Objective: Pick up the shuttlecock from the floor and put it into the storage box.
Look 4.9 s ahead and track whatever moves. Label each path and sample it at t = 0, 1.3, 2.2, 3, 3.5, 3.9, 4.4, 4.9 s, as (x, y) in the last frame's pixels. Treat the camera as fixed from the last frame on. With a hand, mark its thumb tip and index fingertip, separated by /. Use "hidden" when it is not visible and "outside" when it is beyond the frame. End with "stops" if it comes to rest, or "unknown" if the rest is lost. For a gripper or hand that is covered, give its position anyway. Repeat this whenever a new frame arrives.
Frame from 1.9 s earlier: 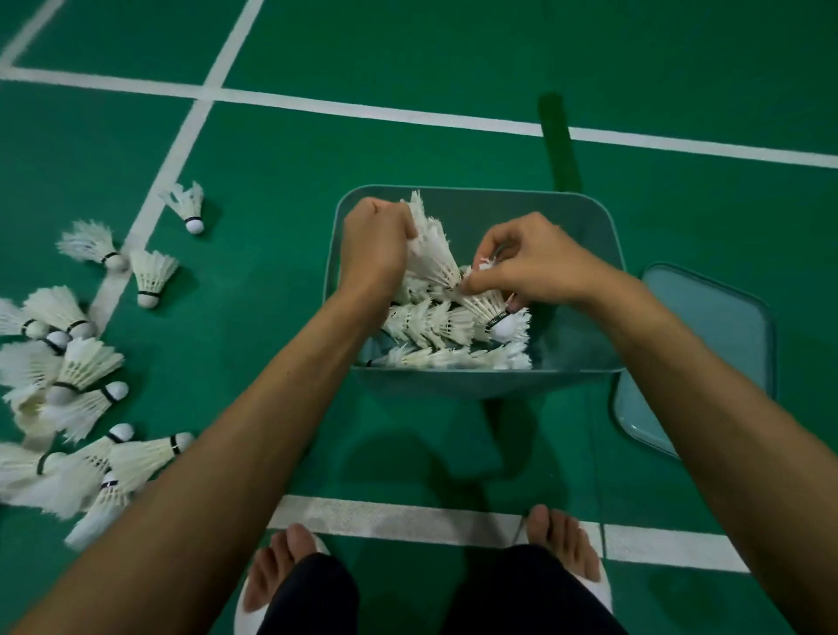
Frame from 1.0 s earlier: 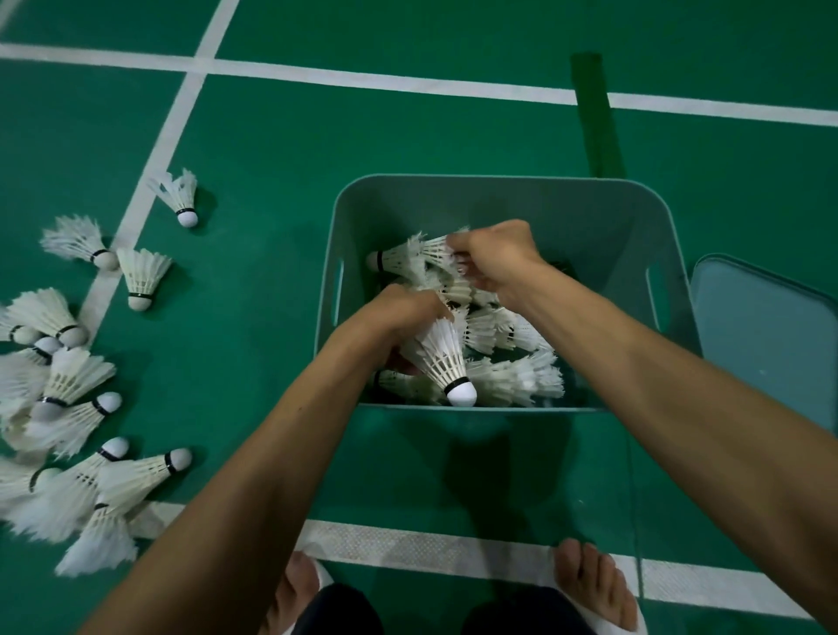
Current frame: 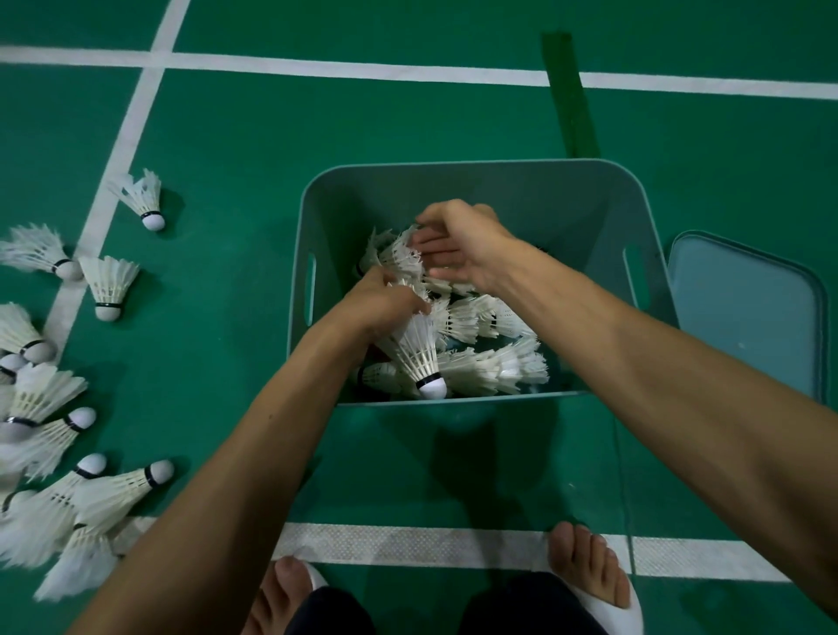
white feather shuttlecock: (401, 253) (403, 252) (395, 241) (395, 250) (397, 249) (399, 247) (408, 237) (409, 254)
white feather shuttlecock: hidden (474, 241) (426, 250) (426, 258) (428, 257) (430, 257) (428, 239) (428, 256)
white feather shuttlecock: (418, 355) (410, 349) (409, 337) (417, 331) (451, 316) (498, 244) (451, 240) (449, 255)
left hand: (429, 298)/(403, 273) (421, 292)/(408, 306) (386, 276)/(397, 246) (395, 276)/(409, 265) (414, 231)/(444, 259) (393, 274)/(384, 244) (386, 272)/(377, 226) (388, 278)/(381, 235)
right hand: (421, 224)/(414, 238) (489, 236)/(494, 247) (436, 248)/(436, 248) (468, 236)/(468, 246) (445, 298)/(441, 276) (526, 234)/(525, 250) (473, 237)/(470, 239) (460, 240)/(470, 246)

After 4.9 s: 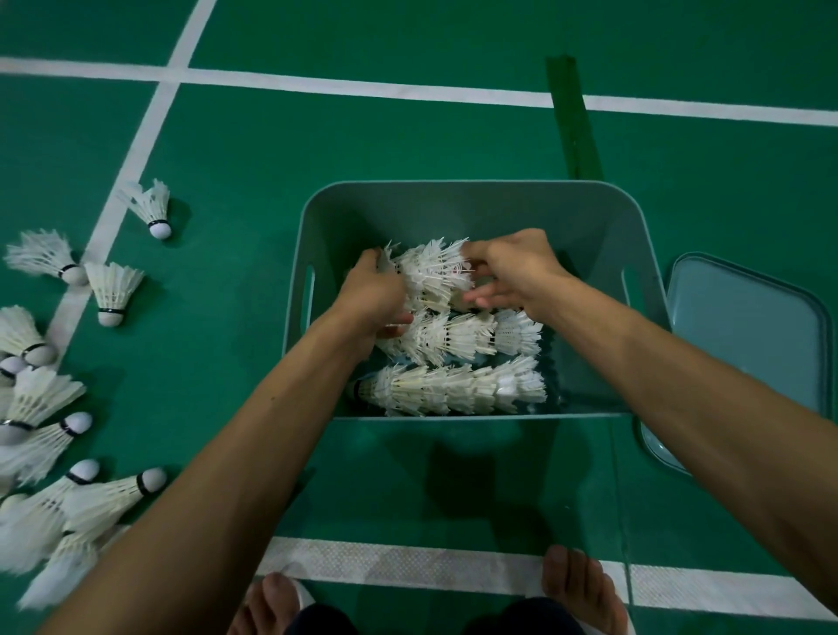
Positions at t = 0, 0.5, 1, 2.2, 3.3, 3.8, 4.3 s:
black feather shuttlecock: hidden hidden (218, 536) (181, 442) (430, 318) (503, 263) (471, 275)
white feather shuttlecock: (113, 501) (113, 501) (113, 501) (124, 475) (360, 289) (425, 294) (448, 353)
white feather shuttlecock: (59, 573) (59, 573) (59, 573) hidden hidden hidden (403, 353)
left hand: (386, 291)/(381, 249) (371, 300)/(365, 241) (187, 384)/(190, 368) (115, 506)/(19, 480) (341, 297)/(334, 275) (412, 281)/(409, 267) (447, 325)/(436, 332)
right hand: (460, 256)/(469, 262) (474, 260)/(481, 270) (167, 337)/(179, 341) (203, 421)/(220, 428) (428, 252)/(443, 284) (519, 244)/(527, 249) (453, 255)/(463, 264)

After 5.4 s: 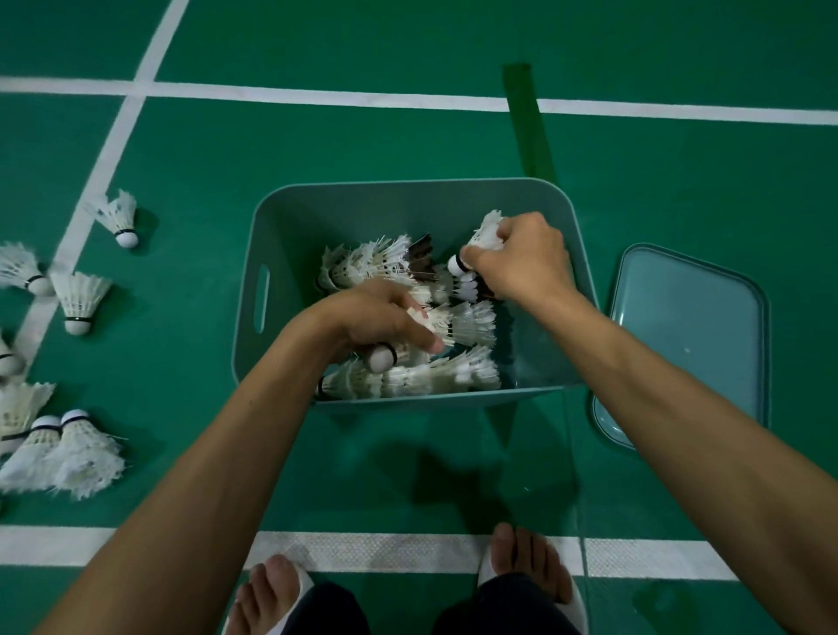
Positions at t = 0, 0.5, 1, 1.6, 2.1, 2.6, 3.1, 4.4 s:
white feather shuttlecock: (392, 259) (392, 259) (391, 259) (391, 259) (407, 268) (398, 268) (377, 275) hidden
black feather shuttlecock: (418, 257) (418, 257) (417, 257) (417, 258) (433, 266) (424, 267) (416, 260) (416, 260)
white feather shuttlecock: (479, 246) (438, 251) (446, 247) (441, 258) (453, 267) (448, 267) (439, 266) (439, 266)
white feather shuttlecock: (397, 346) (409, 368) (427, 290) (468, 262) (476, 267) (477, 264) hidden hidden
left hand: (437, 352)/(420, 329) (431, 350)/(424, 347) (430, 328)/(438, 247) (363, 295)/(335, 255) (378, 316)/(372, 275) (350, 293)/(375, 250) (231, 308)/(259, 278) (72, 471)/(27, 447)
right hand: (466, 252)/(492, 263) (434, 209)/(437, 239) (427, 308)/(439, 318) (487, 254)/(481, 256) (486, 262)/(487, 255) (476, 235)/(490, 236) (430, 256)/(441, 219) (160, 361)/(163, 341)

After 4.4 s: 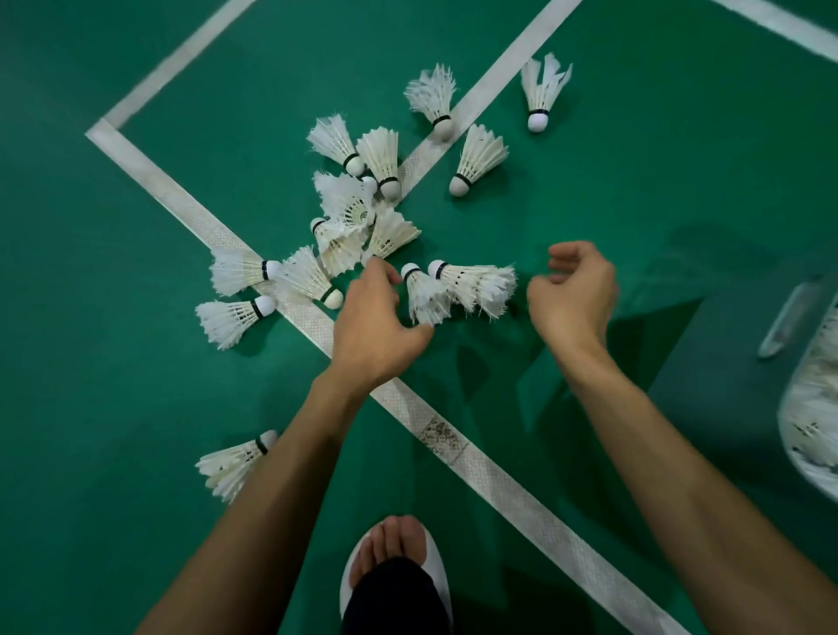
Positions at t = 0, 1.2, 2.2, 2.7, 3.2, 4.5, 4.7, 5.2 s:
white feather shuttlecock: (474, 285) outside (835, 368) outside hidden hidden hidden hidden
white feather shuttlecock: (424, 293) outside outside outside outside outside stops
left hand: (425, 329)/(401, 283) outside outside outside outside outside stops
right hand: (538, 278)/(545, 258) outside (822, 375)/(806, 376) (814, 380)/(835, 378) outside outside outside (814, 352)/(816, 360)

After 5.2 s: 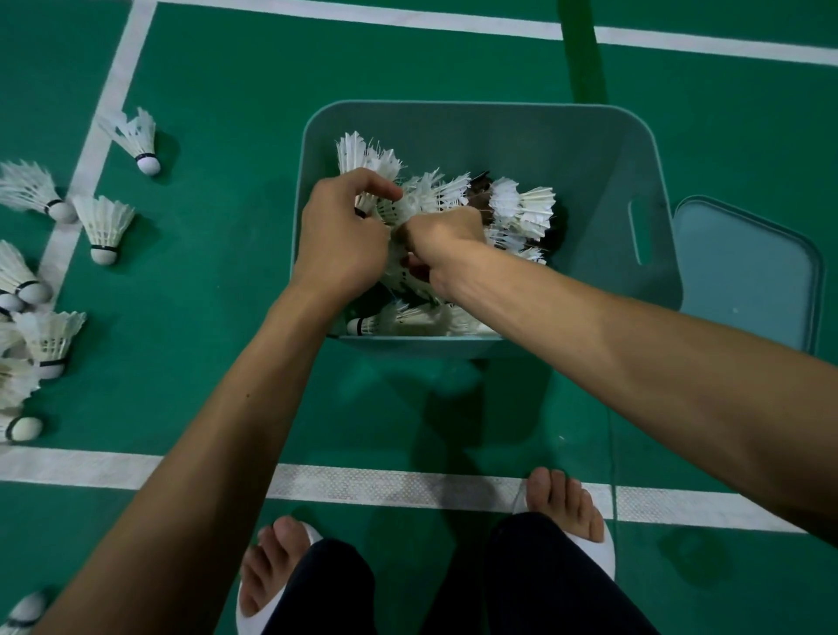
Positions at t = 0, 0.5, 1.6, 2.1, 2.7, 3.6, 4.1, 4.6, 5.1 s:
white feather shuttlecock: (367, 161) (364, 156) (436, 208) (454, 239) (435, 250) (424, 260) (400, 258) stops
white feather shuttlecock: (50, 342) (50, 342) (50, 342) (50, 342) (50, 342) (50, 342) (50, 342) (50, 342) (23, 319)
white feather shuttlecock: (1, 382) (1, 382) (1, 382) (1, 382) (1, 382) (1, 382) (1, 382) (1, 382) (13, 361)
left hand: (351, 235)/(399, 196) (347, 240)/(396, 195) (387, 250)/(452, 237) (372, 268)/(394, 248) (363, 267)/(392, 234) (355, 273)/(405, 228) (151, 346)/(143, 329) outside (1, 376)/outside
right hand: (394, 233)/(408, 236) (432, 243)/(418, 241) (443, 200)/(450, 195) (476, 237)/(485, 233) (451, 259)/(454, 252) (444, 254)/(460, 252) (58, 299)/(94, 277) (30, 361)/(16, 301) (39, 353)/(27, 337)

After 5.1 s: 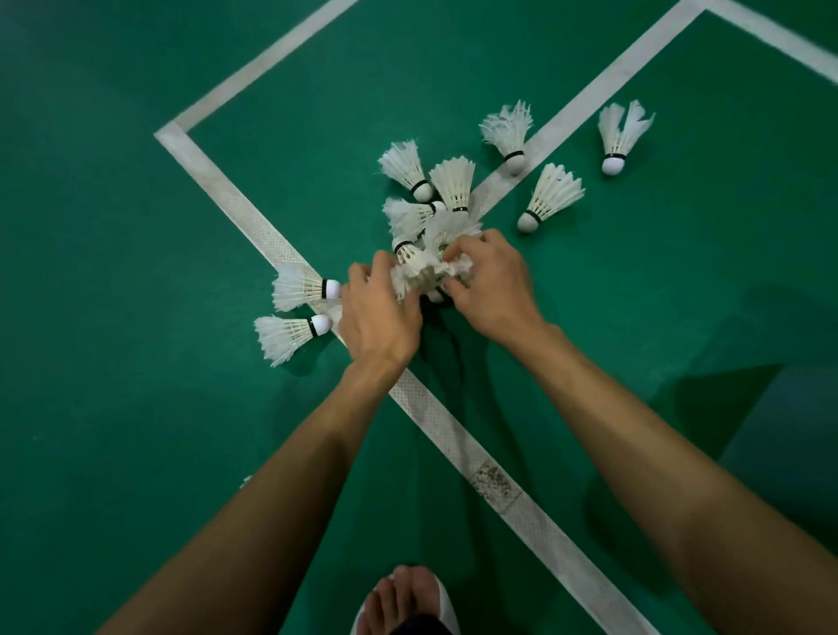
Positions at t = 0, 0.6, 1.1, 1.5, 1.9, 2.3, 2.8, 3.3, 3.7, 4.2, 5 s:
white feather shuttlecock: (452, 242) (588, 306) outside outside outside outside hidden hidden hidden hidden hidden
white feather shuttlecock: (415, 266) (519, 285) outside outside outside outside outside outside outside outside outside
left hand: (415, 280)/(394, 264) (505, 308)/(512, 341) outside outside outside outside outside outside outside outside outside
right hand: (447, 279)/(448, 261) (586, 334)/(589, 328) outside outside outside outside outside outside outside outside outside

